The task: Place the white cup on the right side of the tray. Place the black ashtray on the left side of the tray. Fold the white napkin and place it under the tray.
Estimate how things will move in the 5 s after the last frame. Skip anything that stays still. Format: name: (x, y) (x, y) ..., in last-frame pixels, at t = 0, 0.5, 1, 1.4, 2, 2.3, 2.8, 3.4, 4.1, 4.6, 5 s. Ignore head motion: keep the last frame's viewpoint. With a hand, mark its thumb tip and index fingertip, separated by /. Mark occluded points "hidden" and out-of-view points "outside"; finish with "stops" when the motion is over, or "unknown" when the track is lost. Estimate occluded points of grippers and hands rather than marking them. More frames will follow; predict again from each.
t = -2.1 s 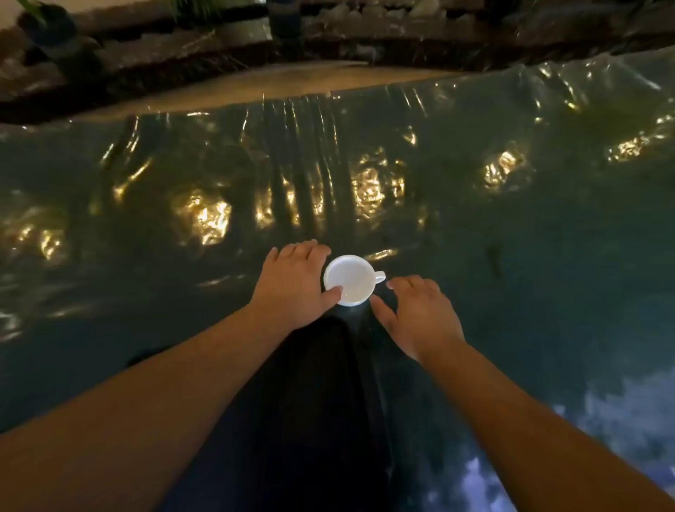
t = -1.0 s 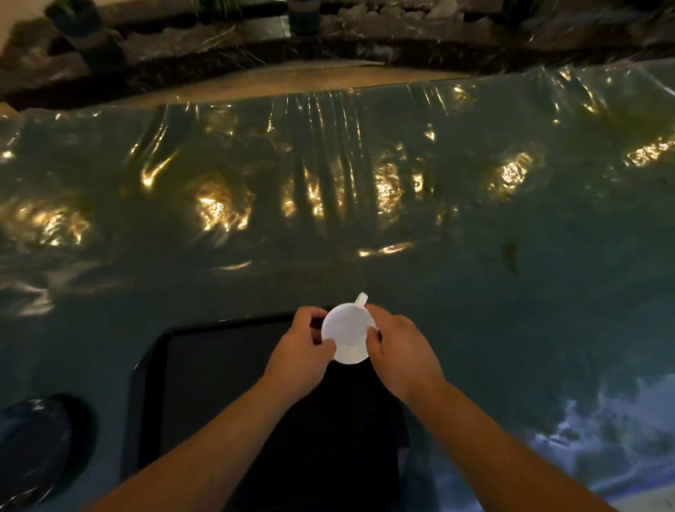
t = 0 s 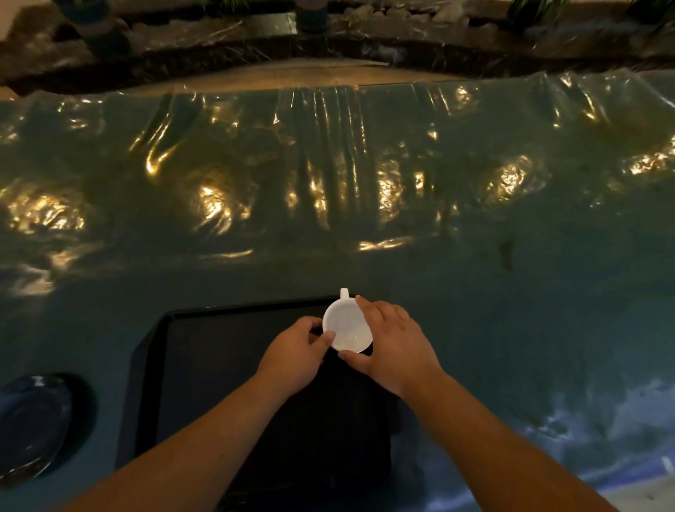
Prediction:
round black ashtray: (25, 429) (25, 429) (25, 429) (14, 434) (50, 397) (151, 369) (233, 364) (198, 352) stops
white napkin: hidden outside outside outside outside outside outside outside outside outside (3, 415)
left hand: (332, 329)/(324, 322) (234, 356)/(213, 311) (59, 430)/(22, 394) outside (5, 429)/outside (105, 395)/(94, 374) (214, 399)/(191, 345) (179, 400)/(164, 356) outside outside (17, 475)/(23, 470)
right hand: (341, 351)/(362, 293) (259, 349)/(277, 284) (102, 405)/(109, 332) (17, 458)/(23, 384) (14, 410)/(75, 337) (146, 371)/(185, 326) (233, 382)/(264, 332) (209, 368)/(228, 328) outside outside (13, 406)/(23, 414)

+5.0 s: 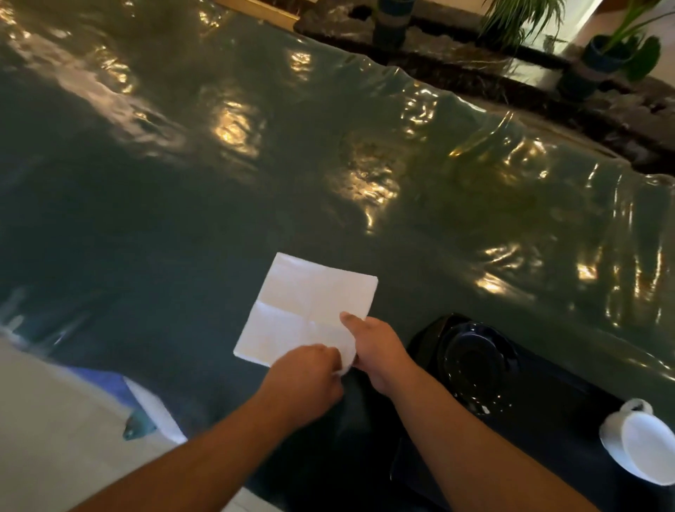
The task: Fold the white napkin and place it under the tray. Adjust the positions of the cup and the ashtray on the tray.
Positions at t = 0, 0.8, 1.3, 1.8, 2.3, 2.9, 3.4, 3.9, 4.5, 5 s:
round black ashtray: (478, 367) (478, 367) (478, 367) (478, 367) (478, 367) (478, 367) (478, 367) (481, 368) (503, 378) (523, 390)
white napkin: (308, 312) (446, 342) (539, 366) (546, 440) (512, 481) (489, 471) (482, 479) stops
left hand: (336, 378)/(331, 374) (413, 322)/(408, 345) (530, 332)/(525, 345) (518, 434)/(506, 413) (515, 490)/(513, 463) (493, 500)/(479, 464) (496, 444)/(480, 400) (485, 413)/(463, 337) (507, 425)/(486, 346) (523, 433)/(505, 355)
right hand: (340, 317)/(335, 326) (491, 336)/(466, 325) (651, 401)/(642, 404) (657, 506)/(663, 501) outside/(593, 495) outside/(551, 499) (541, 485)/(539, 438) (495, 429)/(490, 391) (520, 442)/(511, 404) (538, 456)/(531, 414)

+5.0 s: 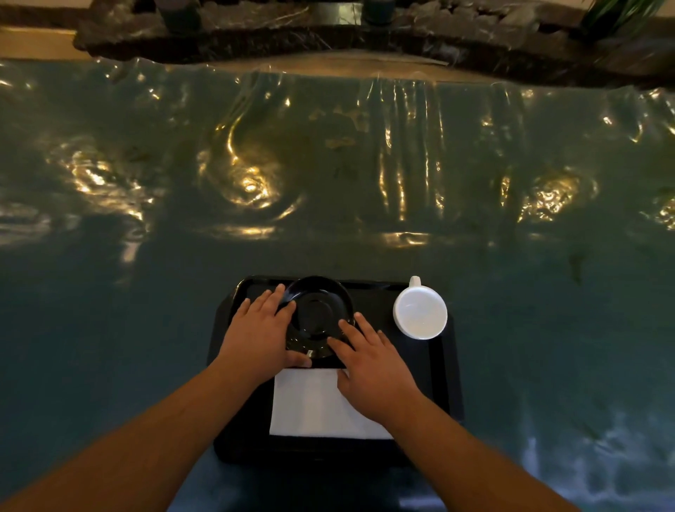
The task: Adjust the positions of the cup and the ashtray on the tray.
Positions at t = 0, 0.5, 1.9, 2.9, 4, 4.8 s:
round black ashtray: (316, 317) (326, 317) (330, 311) stops
left hand: (315, 355)/(294, 294) (324, 355)/(303, 294) (414, 315)/(387, 313) (414, 311)/(389, 298) (396, 293)/(389, 295) (408, 311)/(390, 312)
right hand: (338, 366)/(330, 334) (347, 367)/(338, 336) (445, 293)/(451, 312) (447, 289)/(447, 315) (439, 309)/(439, 310) (442, 295)/(438, 290)

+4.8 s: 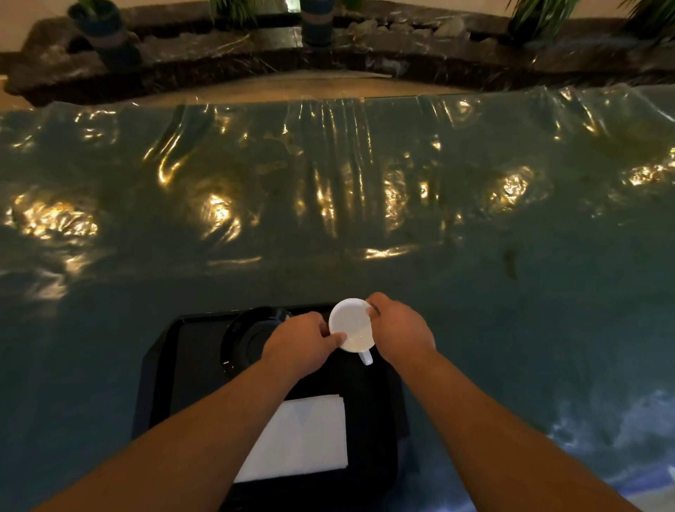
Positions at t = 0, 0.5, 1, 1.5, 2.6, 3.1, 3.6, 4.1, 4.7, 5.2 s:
white cup: (354, 325) (348, 326) (330, 323) (309, 322) stops
round black ashtray: (260, 345) (260, 349) (248, 353) stops
white napkin: (288, 438) (288, 438) (288, 438) (288, 438) (288, 438) (283, 441) (283, 440) (283, 439) (276, 423) (269, 411)
left hand: (342, 333)/(325, 336) (295, 377)/(250, 310) (273, 389)/(243, 308) (265, 389)/(241, 307) (246, 394)/(237, 349) (234, 452)/(235, 431) (232, 460)/(237, 435) (235, 465)/(237, 434) (229, 443)/(229, 415) (221, 427)/(222, 400)
right hand: (375, 311)/(372, 306) (332, 351)/(355, 294) (308, 348)/(336, 296) (284, 349)/(313, 296) (296, 364)/(306, 314) (309, 449)/(305, 421) (314, 472)/(304, 435) (313, 469)/(305, 435) (310, 445)/(301, 415) (300, 426)/(291, 396)

